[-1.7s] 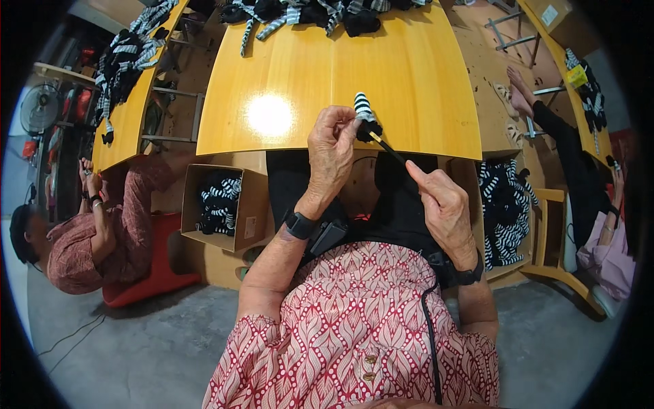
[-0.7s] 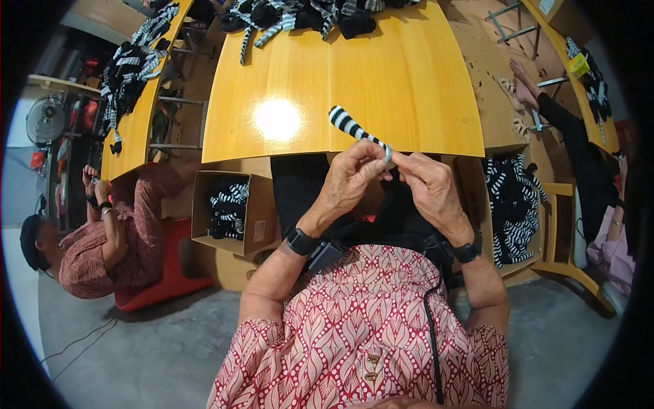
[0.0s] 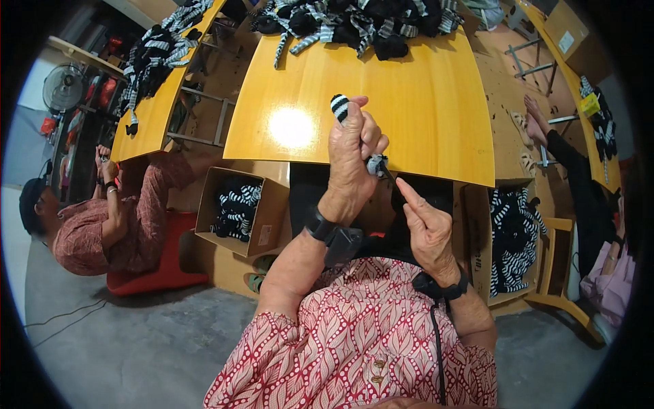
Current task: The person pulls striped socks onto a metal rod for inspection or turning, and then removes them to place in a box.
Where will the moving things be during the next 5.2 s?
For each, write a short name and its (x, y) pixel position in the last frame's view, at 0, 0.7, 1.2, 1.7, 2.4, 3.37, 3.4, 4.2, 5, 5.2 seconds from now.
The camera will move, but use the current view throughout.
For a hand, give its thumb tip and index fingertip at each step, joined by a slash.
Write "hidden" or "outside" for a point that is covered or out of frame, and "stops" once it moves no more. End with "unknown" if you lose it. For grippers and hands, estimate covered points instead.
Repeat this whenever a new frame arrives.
black and white striped sock: (358, 138) (337, 120) (343, 116) (333, 126) (338, 129) (356, 123) (356, 124) (352, 114) (349, 124) (366, 126)
thin dark metal rod: (389, 177) (380, 163) (391, 162) (387, 167) (401, 176) hidden hidden hidden hidden hidden
left hand: (348, 104)/(368, 102) (279, 80)/(317, 64) (282, 76)/(343, 55) (275, 87)/(323, 71) (268, 91)/(351, 68) (337, 81)/(365, 75) (345, 83)/(370, 78) (338, 85)/(382, 78) (297, 85)/(319, 75) (328, 85)/(351, 87)
right hand: (409, 205)/(401, 182) (410, 203)/(401, 179) (409, 196)/(404, 172) (410, 199)/(402, 175) (414, 203)/(409, 182) (401, 196)/(398, 190) (401, 193)/(398, 190) (405, 180)/(401, 163) (421, 181)/(418, 169) (435, 176)/(430, 158)

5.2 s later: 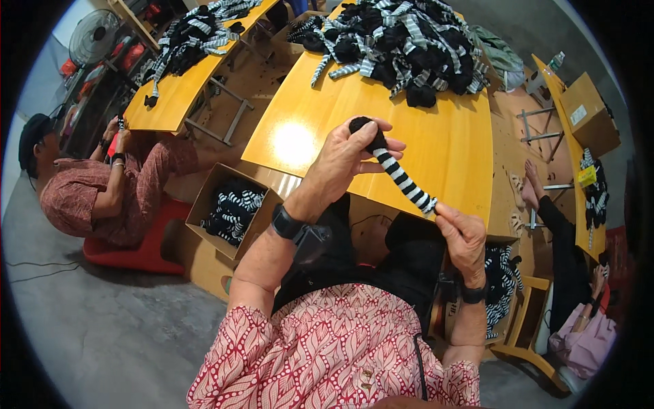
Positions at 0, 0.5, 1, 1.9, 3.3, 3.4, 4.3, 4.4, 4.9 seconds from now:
black and white striped sock: (391, 167) (408, 168) (413, 164) (402, 160) (398, 169) (407, 165) (401, 167) (396, 167) (393, 167)
left hand: (371, 123)/(388, 129) (380, 136)/(384, 116) (388, 139)/(391, 134) (373, 124)/(376, 115) (367, 139)/(366, 133) (366, 140)/(364, 134) (377, 144)/(385, 140) (374, 144)/(382, 137) (363, 129)/(375, 120)
right hand: (438, 221)/(438, 206) (438, 226)/(430, 222) (432, 223)/(428, 212) (428, 224)/(428, 203) (429, 234)/(426, 223) (430, 232)/(427, 221) (420, 229)/(419, 216) (413, 229)/(411, 218) (434, 229)/(436, 216)

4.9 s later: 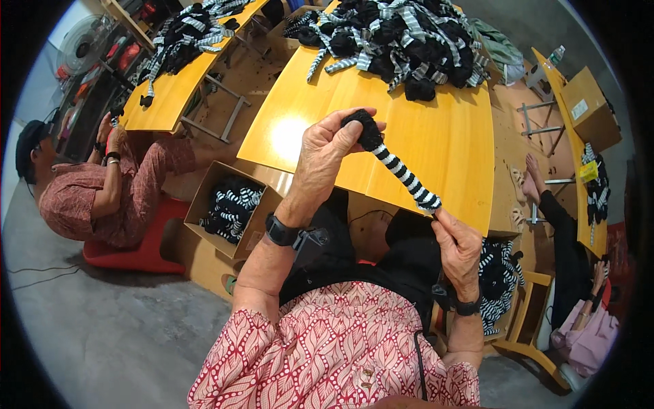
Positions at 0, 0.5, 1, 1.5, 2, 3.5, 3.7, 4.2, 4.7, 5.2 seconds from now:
black and white striped sock: (391, 162) (399, 160) (389, 162) (385, 160) (395, 158) (388, 177) (387, 174) (386, 167) stops
left hand: (359, 123)/(371, 113) (368, 131)/(378, 124) (364, 141)/(374, 134) (360, 122)/(371, 115) (377, 144)/(379, 153) (354, 151)/(360, 131) (357, 149)/(357, 126) (356, 138)/(338, 104) (366, 148)/(360, 117) (356, 139)/(359, 119)
right hand: (434, 225)/(436, 211) (436, 218)/(437, 207) (408, 222)/(402, 212) (427, 222)/(429, 209) (427, 220)/(429, 206) (427, 233)/(426, 221) (422, 234)/(422, 222) (415, 233)/(410, 220) (417, 229)/(419, 215) (420, 238)/(420, 224)

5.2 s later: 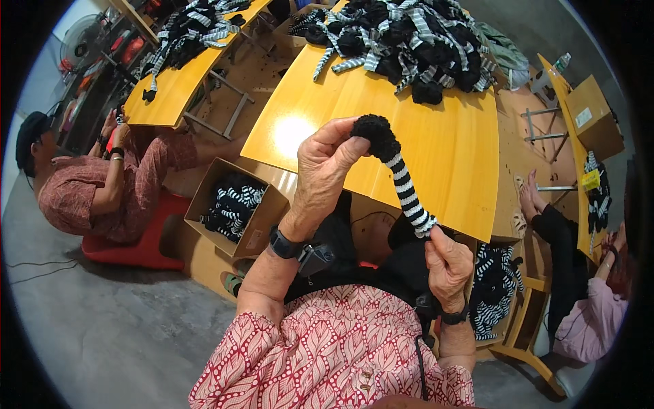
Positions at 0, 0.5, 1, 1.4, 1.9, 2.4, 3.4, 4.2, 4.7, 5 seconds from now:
black and white striped sock: (399, 172) (394, 169) (394, 170) (391, 176) (395, 167) (394, 179) (387, 175) (395, 174) (386, 180) (388, 185)
left hand: (366, 142)/(368, 121) (375, 141)/(388, 122) (380, 150)/(393, 136) (364, 142)/(377, 120) (366, 135)/(346, 90) (383, 167)/(387, 148) (352, 143)/(354, 119) (381, 158)/(367, 112) (358, 162)/(368, 138) (350, 153)/(358, 131)

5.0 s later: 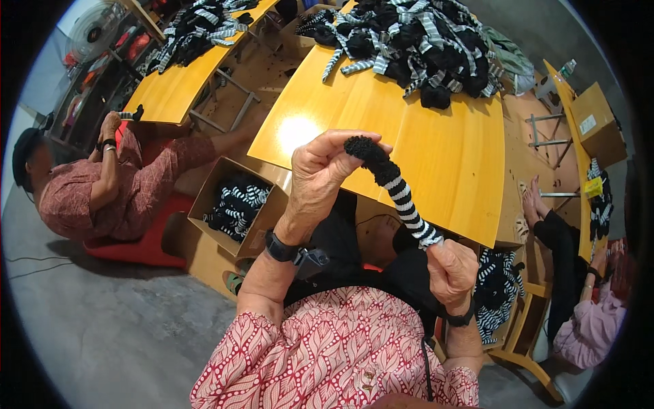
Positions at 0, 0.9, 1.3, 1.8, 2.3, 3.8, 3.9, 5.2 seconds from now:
black and white striped sock: (398, 189) (410, 183) (397, 189) (400, 196) (409, 197) (401, 175) (400, 172) (407, 205)
left hand: (362, 157)/(370, 135) (385, 173)/(378, 121) (381, 175)/(387, 142) (370, 166)/(374, 147) (384, 168)/(387, 146) (383, 155)/(380, 156) (386, 156)/(382, 157) (387, 188)/(393, 170)
right hand: (430, 253)/(430, 243) (434, 245)/(431, 231) (423, 241)/(422, 236) (428, 261)/(428, 247) (437, 261)/(434, 244) (417, 231)/(420, 220) (417, 228)/(419, 217) (443, 256)/(434, 248)

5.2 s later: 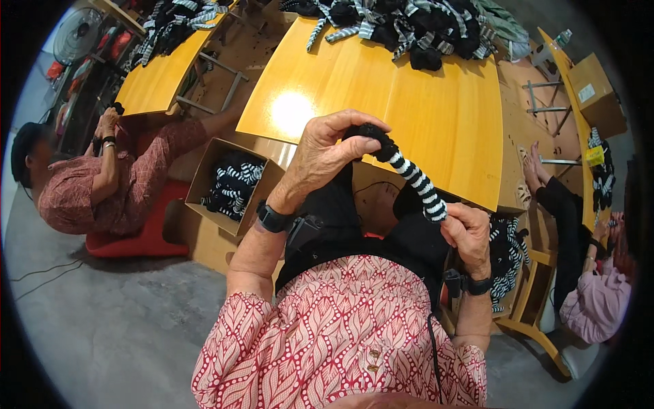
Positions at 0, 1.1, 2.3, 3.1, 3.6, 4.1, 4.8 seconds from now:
black and white striped sock: (403, 166) (405, 151) (392, 160) (379, 141) (361, 102) (381, 124) (393, 132)
left hand: (379, 148)/(384, 129) (390, 139)/(390, 144) (384, 138)/(387, 140) (358, 114)/(362, 115) (331, 95)/(340, 96) (355, 107)/(363, 106) (371, 115)/(379, 114)
right hand: (445, 219)/(435, 211) (437, 207)/(428, 205) (424, 209)/(416, 207) (430, 203)/(423, 201) (433, 140)/(430, 130) (467, 330)/(451, 298) (471, 316)/(449, 293)

